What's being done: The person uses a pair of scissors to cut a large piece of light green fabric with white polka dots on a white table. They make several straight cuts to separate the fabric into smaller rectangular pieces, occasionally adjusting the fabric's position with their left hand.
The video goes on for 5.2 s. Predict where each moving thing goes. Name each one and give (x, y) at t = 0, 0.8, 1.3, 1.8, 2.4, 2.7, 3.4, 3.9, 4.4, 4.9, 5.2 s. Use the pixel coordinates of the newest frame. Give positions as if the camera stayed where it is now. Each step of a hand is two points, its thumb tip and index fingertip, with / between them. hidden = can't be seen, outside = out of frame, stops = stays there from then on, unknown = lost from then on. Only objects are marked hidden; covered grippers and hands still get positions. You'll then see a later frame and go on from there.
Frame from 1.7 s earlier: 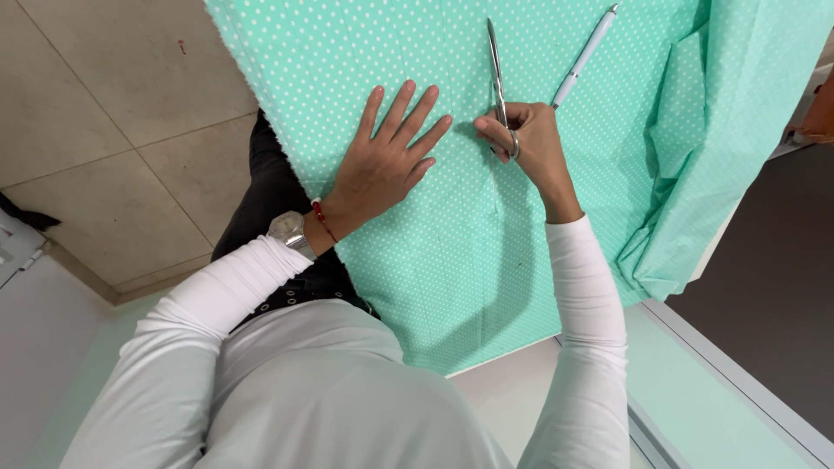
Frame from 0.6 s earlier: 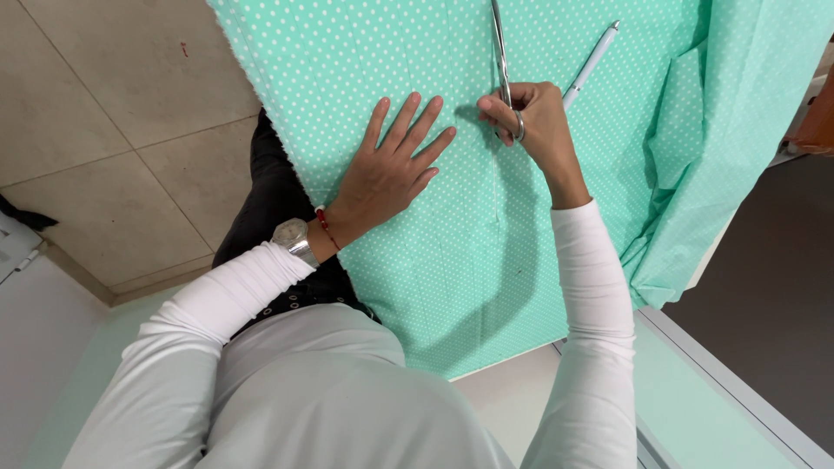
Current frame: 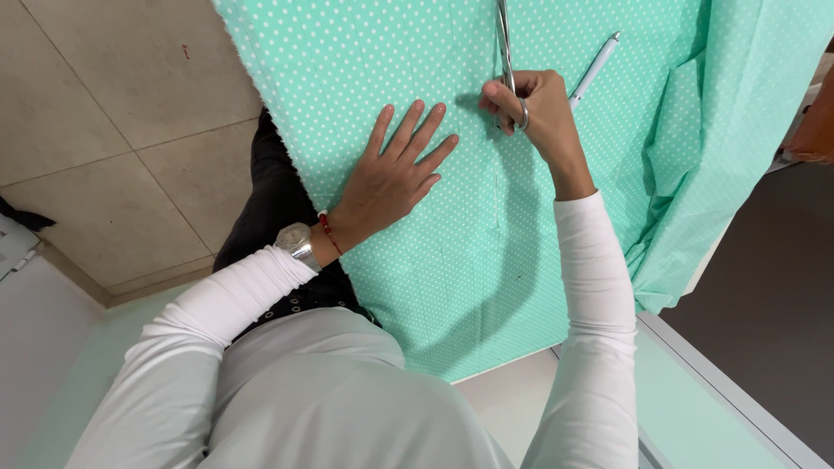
metal scissors: (508, 68) (509, 44) (510, 26) (532, 23) outside outside outside (478, 228) (456, 211) (401, 236) (369, 250)
large light green polka dot fabric: (528, 179) (528, 179) (528, 179) (528, 179) (528, 179) (528, 179) (528, 179) (533, 187) (538, 196) (543, 206) (526, 190)
left hand: (438, 176)/(457, 133) (438, 176)/(456, 134) (438, 175)/(457, 133) (467, 146)/(480, 83) (460, 126)/(469, 55) (460, 126)/(465, 53) (461, 119)/(460, 45) unknown
right hand: (480, 83)/(485, 114) (479, 60)/(489, 85) (478, 41)/(489, 72) (508, 54)/(524, 74) (544, 51)/(559, 51) (534, 39)/(550, 26) (533, 49)/(550, 30) (471, 228)/(480, 220) (443, 216)/(458, 218) (581, 177)/(589, 181) (544, 104)/(577, 97)

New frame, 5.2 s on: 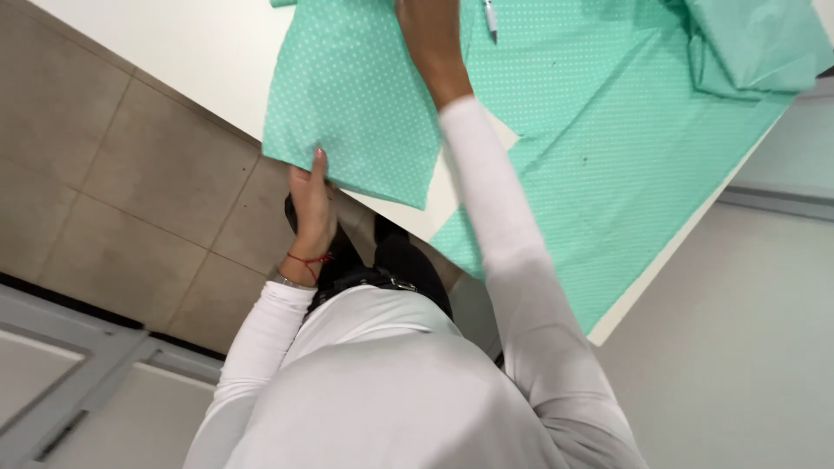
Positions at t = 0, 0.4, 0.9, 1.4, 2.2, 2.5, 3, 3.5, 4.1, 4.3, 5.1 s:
metal scissors: (433, 228) (411, 267) (398, 248) (395, 255) (394, 255) (396, 249) (399, 245) (402, 238) (405, 229) (406, 225) (410, 208)
large light green polka dot fabric: (534, 104) (510, 161) (394, 158) (381, 173) (379, 175) (381, 174) (382, 175) (383, 175) stops
left hand: (316, 149)/(315, 158) (357, 170)/(364, 170) (394, 203)/(389, 209) (400, 217)/(397, 228) (400, 220)/(397, 229) (400, 221)/(397, 230) (399, 220)/(396, 229) (397, 222)/(393, 230) (396, 225)/(391, 233) (396, 224)/(391, 231) (390, 228)/(391, 233)
right hand: (437, 48)/(445, 25) (393, 259)/(396, 253) (372, 258)/(375, 253) (368, 263)/(375, 261) (366, 266)/(373, 271) (370, 259)/(374, 264) (370, 255)/(375, 261) (374, 247)/(377, 254) (379, 238)/(381, 255) (378, 234)/(381, 251) (386, 210)/(383, 232)

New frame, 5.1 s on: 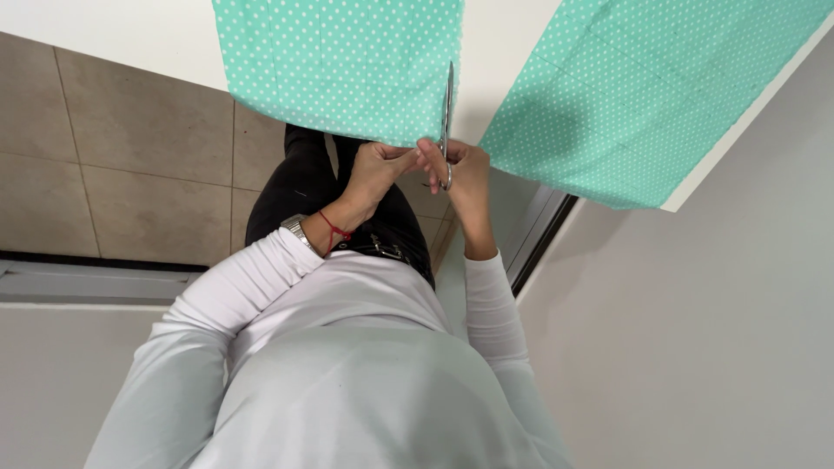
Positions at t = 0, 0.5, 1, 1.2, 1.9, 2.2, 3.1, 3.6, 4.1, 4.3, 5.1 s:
metal scissors: (447, 125) (446, 119) (449, 107) (447, 106) (446, 94) (447, 97) (449, 89) (451, 92) (453, 77) (454, 80) (462, 50)
large light green polka dot fabric: (399, 69) (397, 68) (397, 67) (396, 68) (397, 62) (393, 57) (400, 44) (401, 41) stops
left hand: (426, 151)/(427, 154) (428, 150)/(428, 148) (425, 151)/(424, 151) (421, 152)/(420, 152) (419, 150)/(421, 155) (415, 173)/(418, 163) (421, 174)/(429, 148) (419, 180)/(428, 154) (416, 182)/(440, 152) (414, 184)/(440, 154) (414, 186)/(444, 159)
right hand: (418, 137)/(420, 163) (412, 133)/(418, 158) (415, 119)/(419, 150) (414, 119)/(420, 148) (411, 110)/(419, 138) (415, 107)/(420, 137) (418, 99)/(425, 131) (418, 108)/(426, 134) (418, 89)/(422, 119) (418, 92)/(423, 120) (425, 56)/(428, 91)

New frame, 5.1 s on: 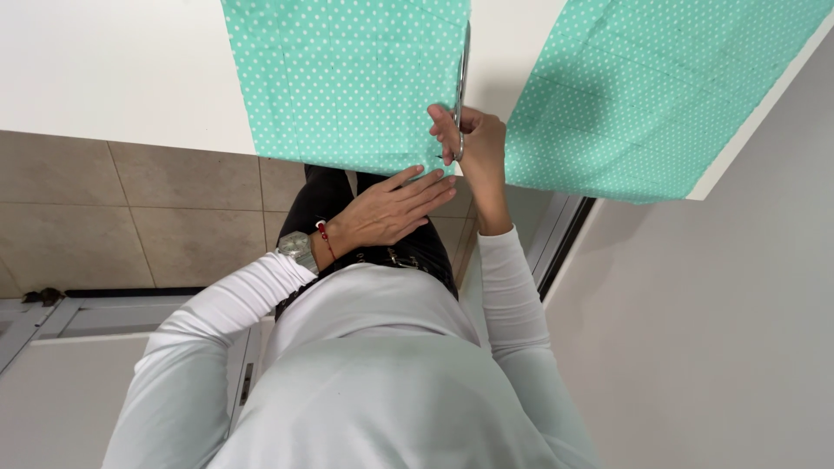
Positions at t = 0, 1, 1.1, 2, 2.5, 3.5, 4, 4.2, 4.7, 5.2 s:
metal scissors: (461, 91) (464, 65) (462, 66) (461, 52) (509, 71) outside (419, 164) (402, 157) (390, 204) (327, 190)
large light green polka dot fabric: (407, 83) (407, 76) (406, 76) (407, 71) (415, 62) (422, 19) (415, 40) (416, 38) stops
left hand: (431, 218)/(455, 191) (427, 217)/(453, 193) (427, 217)/(453, 193) (422, 218)/(452, 193) (309, 154)/(290, 123) (354, 178)/(350, 170) (237, 67)/outside unknown
right hand: (427, 103)/(434, 131) (427, 77)/(436, 110) (425, 77)/(435, 109) (431, 61)/(432, 96) (484, 87)/(508, 74) (517, 36)/outside (420, 177)/(424, 139) (390, 155)/(400, 135) (355, 218)/(366, 206) (306, 216)/(311, 208)

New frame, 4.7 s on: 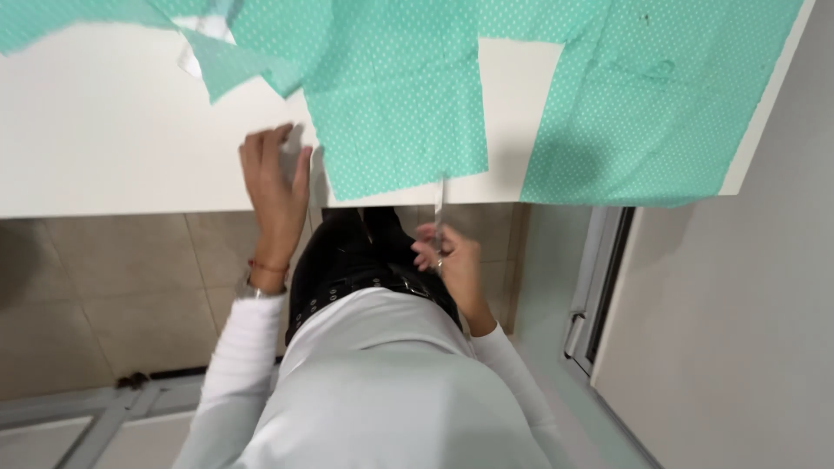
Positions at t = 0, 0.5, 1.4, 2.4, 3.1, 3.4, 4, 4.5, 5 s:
metal scissors: (439, 224) (383, 224) (380, 222) (375, 212) (372, 197) (370, 192) (364, 183) (361, 173) (361, 165)
large light green polka dot fabric: (443, 72) (443, 72) (443, 108) (444, 109) (444, 108) (443, 106) stops
left hand: (313, 138)/(298, 117) (330, 196)/(322, 186) (351, 190)/(352, 203) (358, 194)/(356, 207) (353, 197)/(356, 208) (352, 198)/(355, 208) (352, 197)/(355, 210) (349, 200)/(357, 208) (350, 203)/(361, 206)
right hand: (411, 240)/(419, 229) (367, 248)/(370, 241) (360, 244)/(368, 248) (356, 231)/(365, 245) (353, 214)/(364, 231) (350, 210)/(363, 229) (344, 198)/(357, 219) (341, 188)/(354, 210) (338, 181)/(353, 203)

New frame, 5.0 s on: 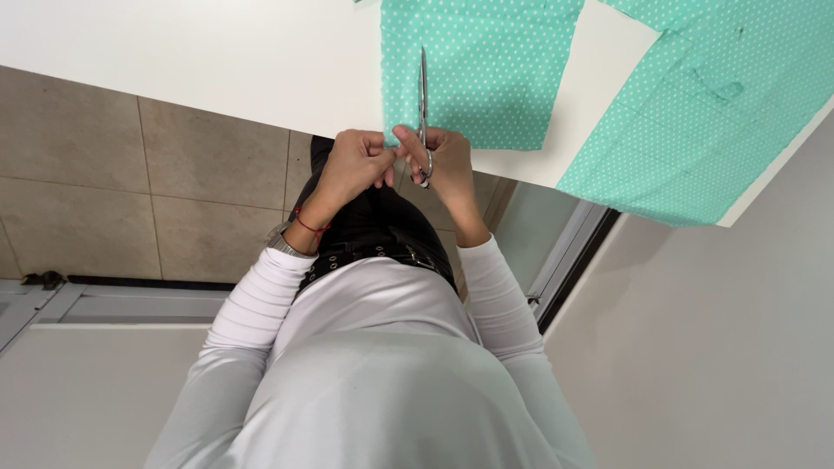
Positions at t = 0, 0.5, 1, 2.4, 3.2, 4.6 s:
metal scissors: (424, 116) (517, 132) (519, 199) (433, 154) (434, 137) (433, 110)
large light green polka dot fabric: (515, 68) (521, 61) (529, 94) (523, 92) (527, 85) (526, 76)
left hand: (393, 155)/(403, 161) (407, 87)/(383, 93) (410, 149)/(396, 139) (406, 128)/(401, 141) (406, 134)/(396, 150) (414, 132)/(388, 157)
right hand: (395, 128)/(401, 156) (489, 141)/(525, 106) (474, 200)/(507, 183) (407, 172)/(418, 190) (410, 153)/(418, 178) (406, 128)/(424, 155)

